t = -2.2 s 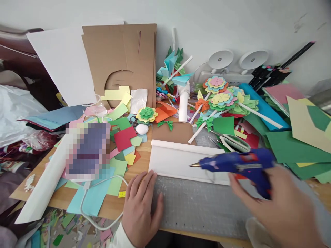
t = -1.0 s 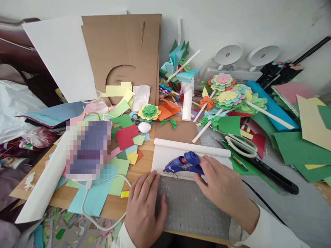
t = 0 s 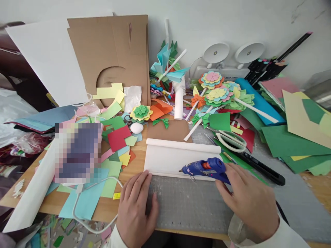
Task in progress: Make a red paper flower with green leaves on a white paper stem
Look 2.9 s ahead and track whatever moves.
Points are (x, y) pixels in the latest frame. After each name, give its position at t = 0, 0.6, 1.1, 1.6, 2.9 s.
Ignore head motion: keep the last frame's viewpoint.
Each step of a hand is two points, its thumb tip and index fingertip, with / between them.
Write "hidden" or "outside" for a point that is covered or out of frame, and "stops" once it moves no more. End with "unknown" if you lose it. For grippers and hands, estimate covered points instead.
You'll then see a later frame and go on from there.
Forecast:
blue hot glue gun: (208, 169) (177, 163) (198, 169) (218, 169) (230, 174)
right hand: (220, 174)/(219, 169) (191, 167)/(187, 160) (215, 170)/(209, 165) (223, 174)/(231, 170) (238, 179)/(243, 174)

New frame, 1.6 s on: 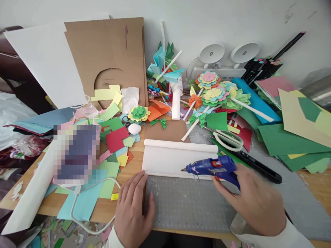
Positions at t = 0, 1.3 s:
blue hot glue gun: (214, 168) (226, 173)
right hand: (219, 174)/(227, 169) (234, 178)/(239, 173)

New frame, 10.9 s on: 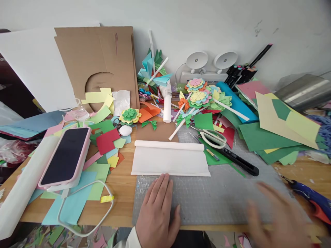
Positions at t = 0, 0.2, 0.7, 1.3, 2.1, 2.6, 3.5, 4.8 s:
white paper sheet with rolled edges: (170, 158) (170, 159) (171, 157) (170, 155) (171, 155) (170, 152) (169, 148) (169, 143)
left hand: (172, 206)/(175, 183) (170, 208)/(175, 182) (169, 212)/(177, 178) (167, 206)/(176, 171) (168, 203)/(176, 171) (176, 191)/(176, 163) (177, 175)/(173, 147) (177, 164)/(171, 138)
right hand: (233, 202)/(237, 179) (186, 207)/(181, 181) (173, 203)/(173, 174) (171, 195)/(171, 167) (173, 201)/(174, 172) (168, 194)/(173, 165) (165, 176)/(171, 149) (165, 166)/(171, 140)

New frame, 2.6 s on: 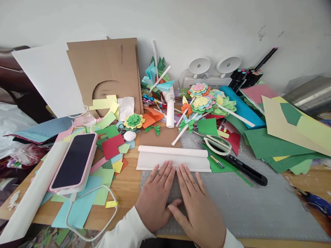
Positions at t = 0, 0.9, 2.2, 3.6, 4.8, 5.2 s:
white paper sheet with rolled edges: (174, 158) (173, 154) (172, 149) (166, 172) (170, 189) (170, 177)
left hand: (179, 198)/(179, 170) (180, 181)/(177, 153) (180, 170)/(175, 144) (167, 178)/(167, 168) (173, 193)/(175, 180) (170, 175)/(169, 172)
right hand: (171, 201)/(176, 171) (168, 182)/(174, 155) (169, 172)/(174, 146) (181, 180)/(182, 184) (180, 193)/(176, 189) (174, 176)/(179, 175)

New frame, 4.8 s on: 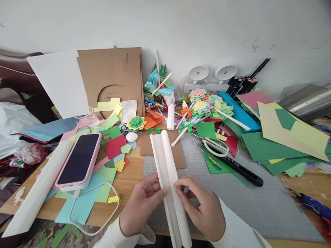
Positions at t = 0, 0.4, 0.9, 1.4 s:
white paper sheet with rolled edges: (170, 186) (170, 175) (165, 158) (167, 160)
left hand: (172, 188)/(174, 178) (170, 172)/(169, 171) (165, 152)/(161, 154) (162, 153)/(158, 153)
right hand: (179, 190)/(176, 186) (174, 174)/(178, 173) (177, 154)/(176, 154) (213, 146)/(214, 146)

